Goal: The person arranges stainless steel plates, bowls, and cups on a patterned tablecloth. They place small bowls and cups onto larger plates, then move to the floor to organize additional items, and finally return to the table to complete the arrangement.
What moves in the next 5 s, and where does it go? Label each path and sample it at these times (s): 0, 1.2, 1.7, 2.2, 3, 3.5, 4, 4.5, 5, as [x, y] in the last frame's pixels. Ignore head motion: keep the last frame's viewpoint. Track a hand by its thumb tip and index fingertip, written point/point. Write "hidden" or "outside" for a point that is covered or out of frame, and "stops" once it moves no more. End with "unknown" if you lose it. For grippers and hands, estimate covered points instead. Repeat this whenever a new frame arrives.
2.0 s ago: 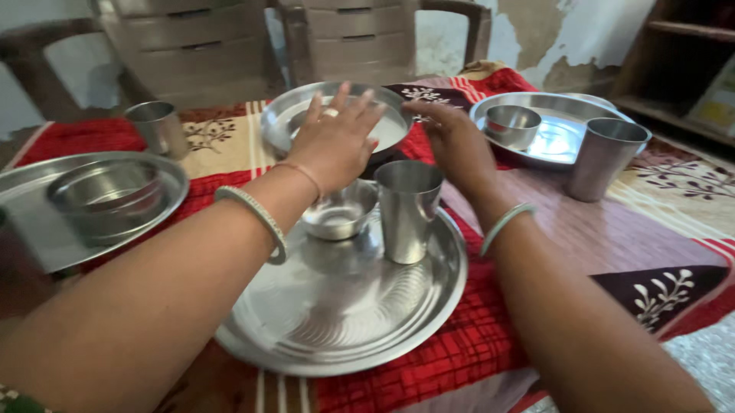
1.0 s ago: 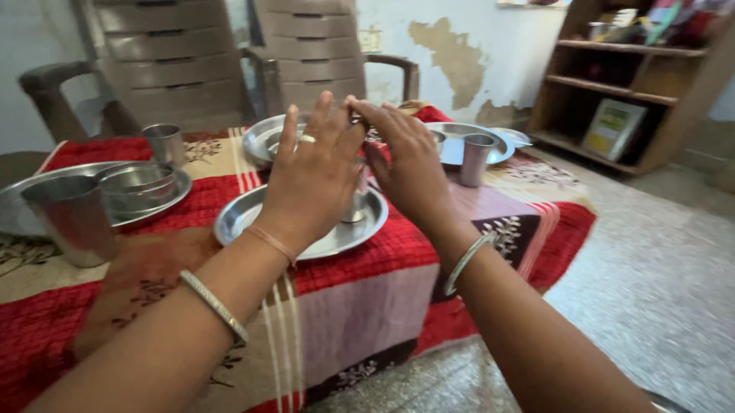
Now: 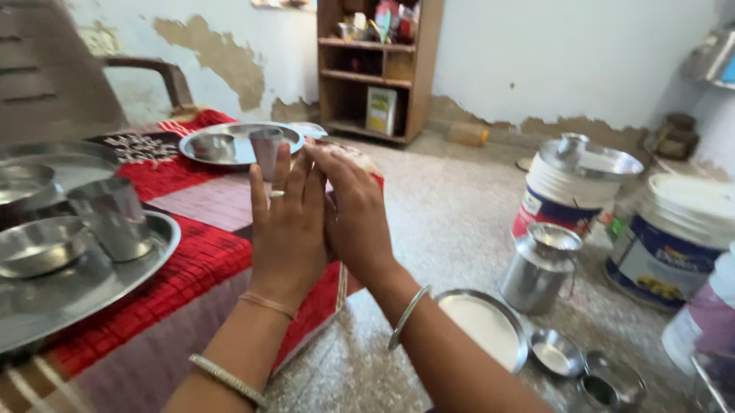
left hand: [324, 196]/[318, 149] [424, 216]/[430, 167] [451, 225]/[461, 181] [474, 246]/[487, 207] [500, 281]/[516, 252] [505, 289]/[521, 260] [505, 296]/[532, 273] [515, 305]/[537, 282] [511, 308]/[530, 286]
right hand: [317, 183]/[310, 143] [424, 211]/[419, 170] [450, 222]/[449, 185] [473, 241]/[476, 210] [499, 282]/[501, 250] [501, 291]/[507, 259] [512, 304]/[518, 273] [521, 308]/[526, 281] [521, 302]/[526, 280]

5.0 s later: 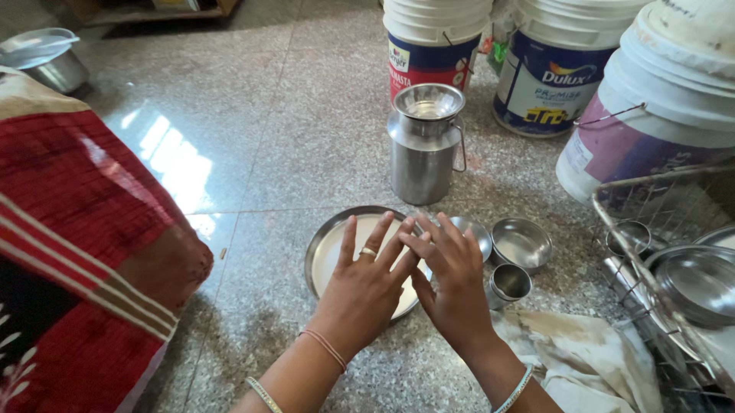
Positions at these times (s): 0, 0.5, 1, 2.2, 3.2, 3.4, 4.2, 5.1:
steel tumbler: [508, 287] [508, 287] [508, 287] [508, 287] [499, 290] [497, 290] [497, 285] [520, 214]
left hand: [397, 284]/[415, 238] [402, 279]/[409, 239] [445, 277]/[459, 246] [477, 309]/[494, 282] [481, 318]/[495, 286] [482, 318]/[493, 286] [483, 324]/[494, 283] [482, 259]/[509, 196]
right hand: [409, 270]/[406, 235] [409, 257]/[402, 233] [463, 254]/[461, 230] [491, 284]/[505, 250] [488, 289]/[496, 266] [490, 289]/[495, 264] [493, 288]/[498, 259] [504, 228]/[546, 168]

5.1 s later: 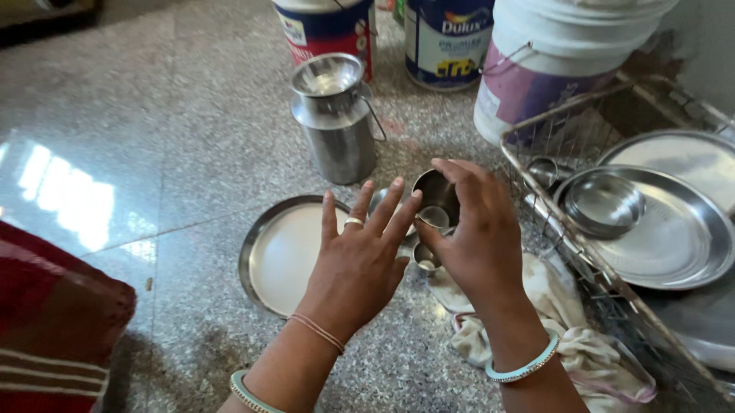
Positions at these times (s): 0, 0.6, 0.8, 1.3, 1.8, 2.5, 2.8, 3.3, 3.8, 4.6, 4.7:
steel tumbler: [436, 203] [389, 247] [331, 293] hidden hidden hidden hidden hidden hidden hidden hidden
left hand: [405, 260]/[415, 194] [369, 329]/[365, 228] [336, 355]/[298, 243] unknown
right hand: [419, 225]/[440, 162] [354, 278]/[394, 154] [295, 315]/[323, 175] unknown

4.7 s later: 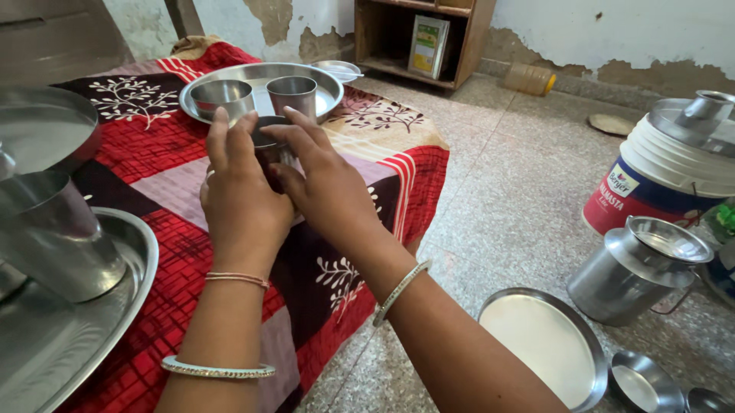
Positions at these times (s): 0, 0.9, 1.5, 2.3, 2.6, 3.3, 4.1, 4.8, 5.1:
left hand: [279, 173]/[247, 117] [291, 160]/[260, 91] [253, 224]/[203, 116] unknown
right hand: [277, 171]/[274, 132] [293, 152]/[288, 84] [253, 211]/[235, 101] unknown

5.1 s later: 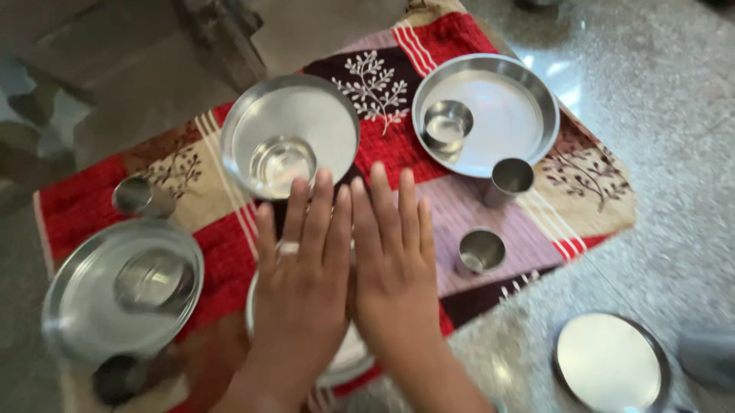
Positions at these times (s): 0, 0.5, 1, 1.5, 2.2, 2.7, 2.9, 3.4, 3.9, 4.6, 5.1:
left hand: [340, 255]/[338, 195] outside/[304, 308] outside outside outside outside outside outside outside outside outside
right hand: [356, 245]/[359, 186] outside/[337, 308] outside outside outside outside outside outside outside outside outside

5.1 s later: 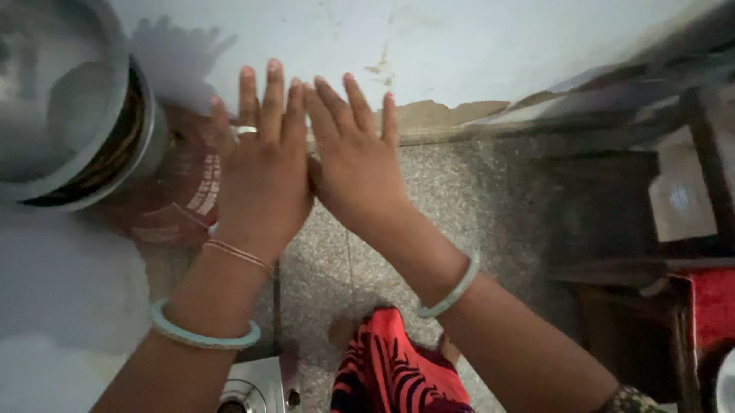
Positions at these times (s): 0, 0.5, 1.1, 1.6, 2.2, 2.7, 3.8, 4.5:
large empty steel basin: [48, 92] [48, 92] [98, 104] [55, 137] outside [111, 130] [463, 252] [559, 297]
steel bowl of flatbreads: [126, 149] [126, 149] [144, 152] [153, 153] [121, 111] [271, 203] hidden hidden
left hand: [300, 157]/[294, 81] [195, 145]/[164, 80] [177, 163]/[177, 162] [156, 204]/[153, 191] [84, 221]/[85, 199] [189, 254]/[202, 223] [374, 183]/[331, 148] [481, 221]/[472, 204]
right hand: [311, 159]/[311, 89] [199, 148]/[183, 85] [179, 146]/[201, 80] [197, 171]/[222, 137] [152, 177]/[165, 167] [265, 222]/[265, 217] [495, 309]/[476, 286] [580, 399]/[571, 374]

